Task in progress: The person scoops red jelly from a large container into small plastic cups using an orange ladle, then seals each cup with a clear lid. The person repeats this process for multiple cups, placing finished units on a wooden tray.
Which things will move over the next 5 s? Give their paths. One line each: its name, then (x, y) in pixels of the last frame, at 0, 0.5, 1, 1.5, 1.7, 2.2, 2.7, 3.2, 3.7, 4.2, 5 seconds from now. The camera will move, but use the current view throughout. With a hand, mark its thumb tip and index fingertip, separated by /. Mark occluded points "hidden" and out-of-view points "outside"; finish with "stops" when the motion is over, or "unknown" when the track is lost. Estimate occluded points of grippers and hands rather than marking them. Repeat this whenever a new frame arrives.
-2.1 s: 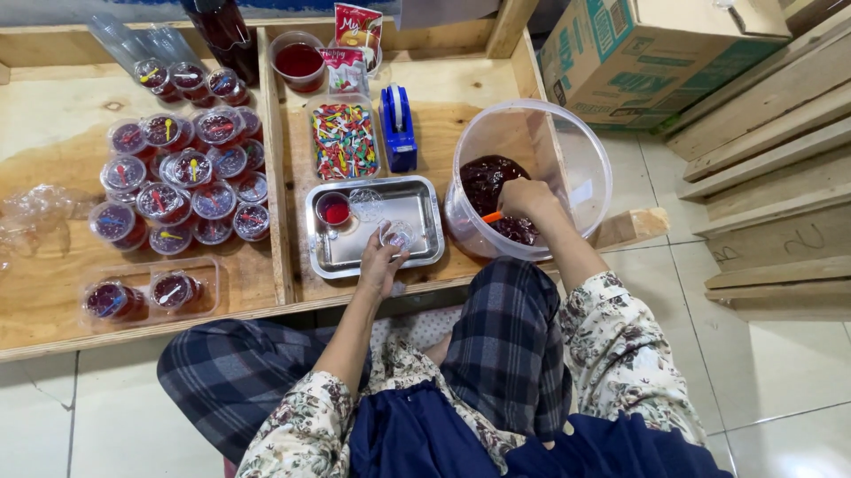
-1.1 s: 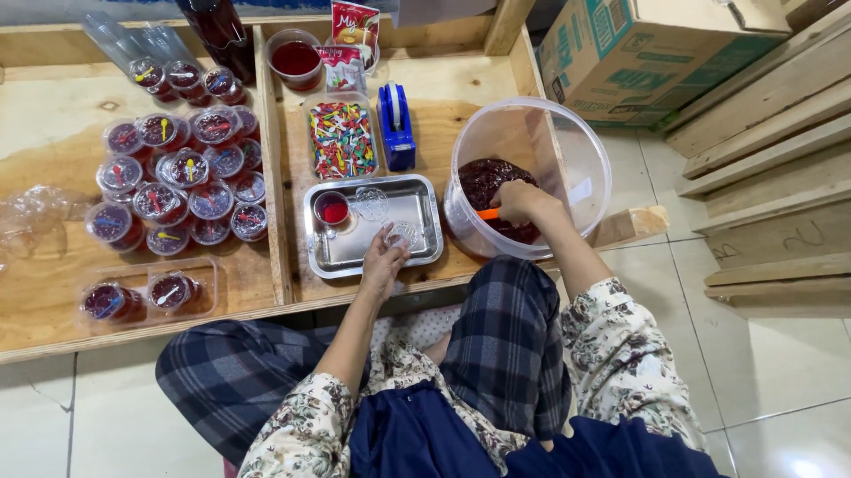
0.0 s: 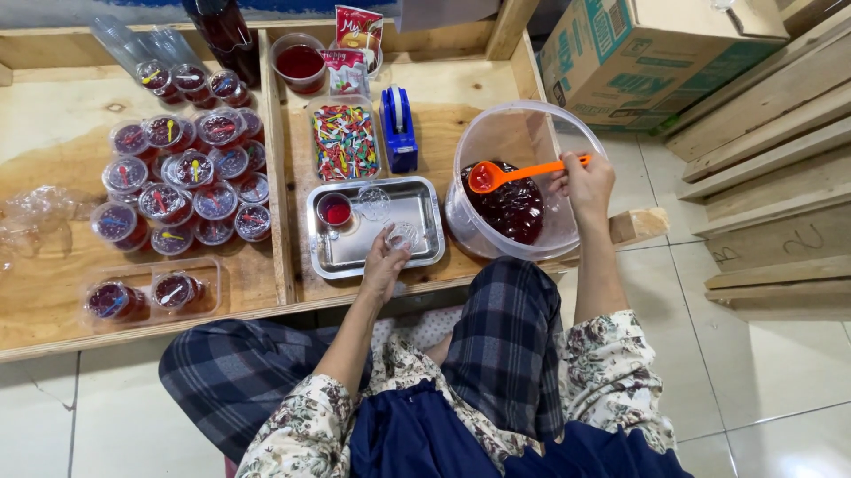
orange ladle: (520, 173) (548, 179) (513, 192) (488, 193) (476, 198) (490, 201) (502, 200) (524, 204) (548, 181) (489, 195) (474, 207)
small clear plastic cup with hinged lid: (398, 239) (427, 219) (424, 203) (415, 201) (413, 204) (411, 209) (412, 214) (414, 217) (421, 211) stops
left hand: (410, 252)/(391, 224) (441, 238)/(417, 205) (439, 222)/(418, 189) (432, 221)/(410, 187) (429, 221)/(407, 188) (424, 223)/(403, 191) (425, 228)/(402, 195) (427, 230)/(405, 199) (434, 227)/(412, 193) stops
right hand: (566, 156)/(561, 158) (628, 168)/(620, 168) (589, 182)/(579, 182) (548, 199)/(541, 195) (528, 211)/(522, 206) (550, 224)/(543, 219) (528, 196)/(522, 192) (566, 188)/(556, 187) (633, 174)/(624, 172) (554, 195)/(540, 193) (534, 237)/(525, 230)

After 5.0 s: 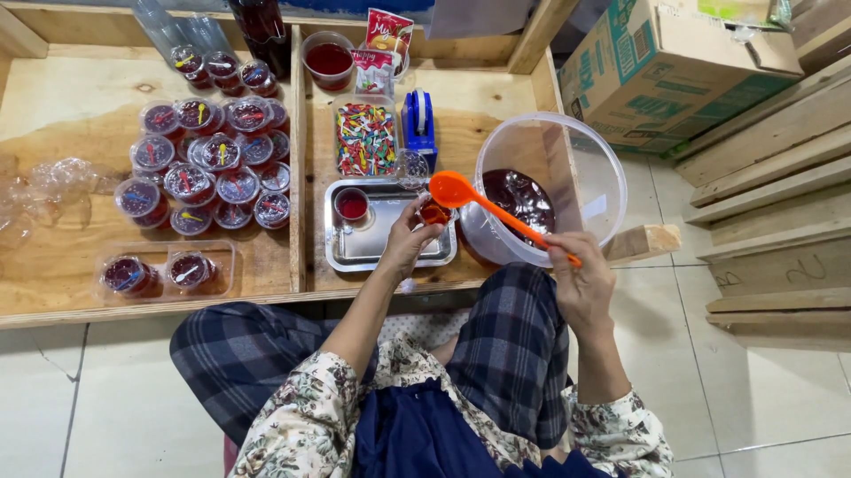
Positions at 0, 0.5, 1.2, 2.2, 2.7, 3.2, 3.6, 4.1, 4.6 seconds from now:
orange ladle: (495, 211) (521, 213) (556, 207) (466, 214) (435, 220) (438, 211) (431, 221) stops
small clear plastic cup with hinged lid: (433, 211) (434, 212) (434, 214) (420, 212) (412, 214) (401, 220) (390, 225) (391, 232) (388, 234)
left hand: (445, 228)/(425, 195) (445, 228)/(426, 197) (446, 231)/(425, 200) (434, 228)/(414, 197) (424, 228)/(405, 199) (412, 235)/(392, 207) (402, 240)/(377, 211) (400, 247)/(381, 216) (394, 249)/(380, 218)
right hand: (552, 245)/(543, 237) (543, 213)/(539, 207) (625, 206)/(612, 202) (519, 237)/(510, 232) (481, 276)/(478, 270) (450, 249)/(446, 241) (430, 275)/(437, 258) (415, 229)/(411, 220) (402, 231)/(396, 222)

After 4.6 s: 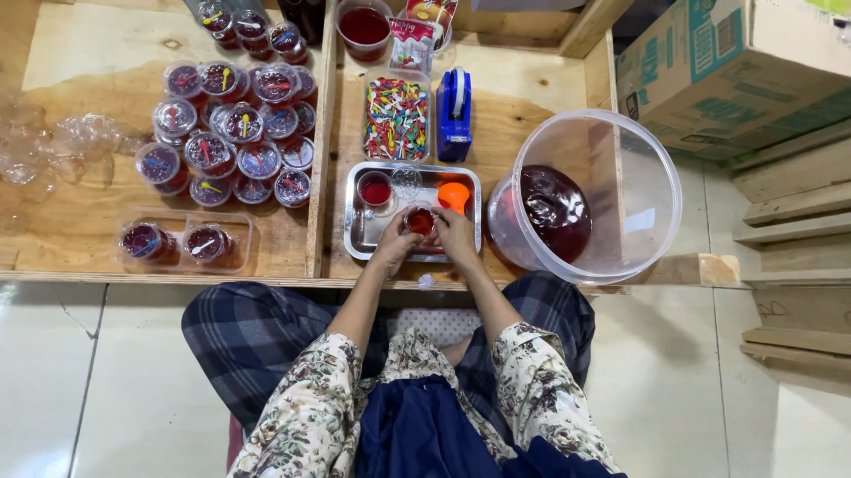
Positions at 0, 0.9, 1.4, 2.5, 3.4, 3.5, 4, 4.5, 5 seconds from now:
left hand: (425, 239)/(414, 204) (410, 207)/(396, 185) (412, 196)/(405, 167) (409, 238)/(423, 223) (412, 236)/(424, 226) (410, 236)/(424, 225) (412, 240)/(425, 226) stops
right hand: (435, 221)/(429, 210) (435, 222)/(430, 213) (437, 221)/(434, 212) (449, 238)/(430, 214) (445, 236)/(427, 219) (444, 236)/(426, 221) (445, 239)/(428, 215) (442, 241)/(428, 220) (441, 228)/(429, 210)

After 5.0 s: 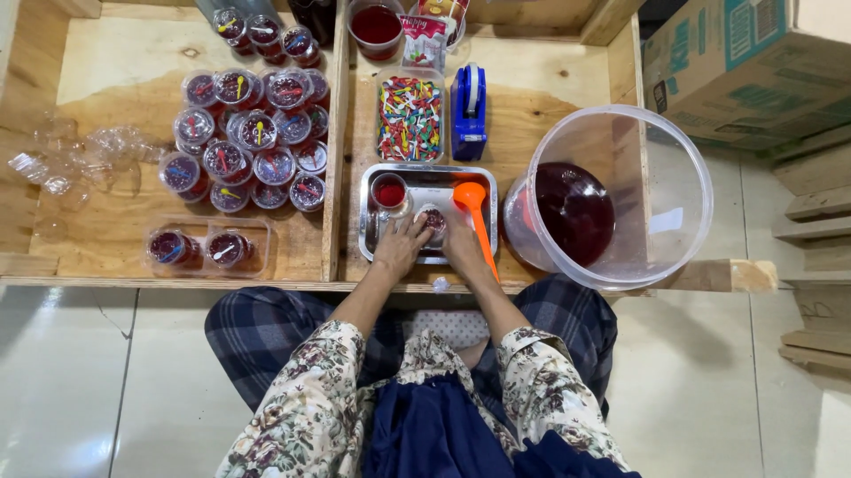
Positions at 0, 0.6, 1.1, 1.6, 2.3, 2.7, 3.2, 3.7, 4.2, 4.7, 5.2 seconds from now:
left hand: (415, 246)/(433, 233) (414, 246)/(432, 234) (413, 249)/(429, 237) (413, 249)/(429, 237) (410, 246)/(427, 234) (409, 247)/(427, 235) (408, 249)/(427, 236) (408, 262)/(425, 236) (413, 219)/(415, 215) stops
right hand: (448, 232)/(436, 213) (427, 209)/(432, 210) (426, 210)/(429, 210) (431, 211)/(435, 212) (433, 219)/(438, 211) (430, 222)/(436, 216) (425, 224)/(435, 217) (428, 224)/(437, 218) (423, 223)/(432, 217) (425, 212)/(429, 221) (426, 212)/(430, 220)

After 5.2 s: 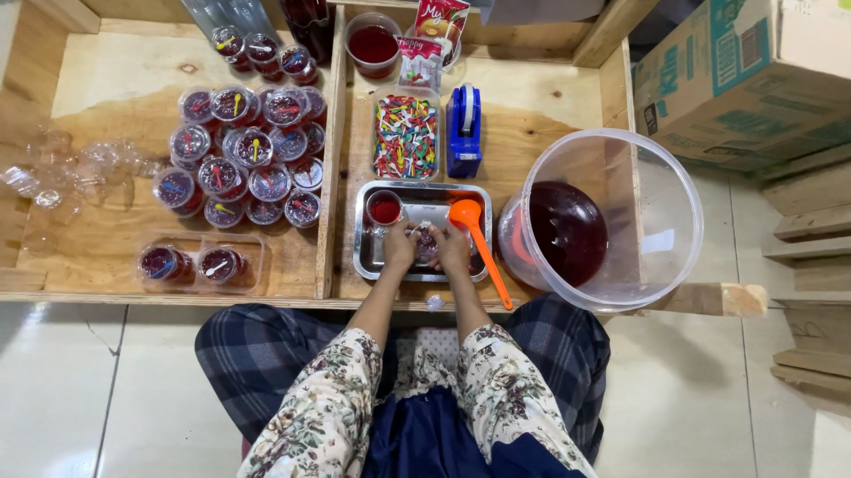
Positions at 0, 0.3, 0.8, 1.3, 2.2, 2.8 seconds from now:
left hand: (420, 233)/(418, 227) (422, 232)/(422, 226) (420, 236)/(419, 230) (419, 235)/(417, 230) (410, 210)/(412, 194) (405, 206)/(403, 178)
right hand: (429, 226)/(432, 234) (435, 240)/(441, 231) (436, 244)/(432, 226) (433, 246)/(420, 233) (439, 210)/(434, 195) (422, 185)/(412, 172)

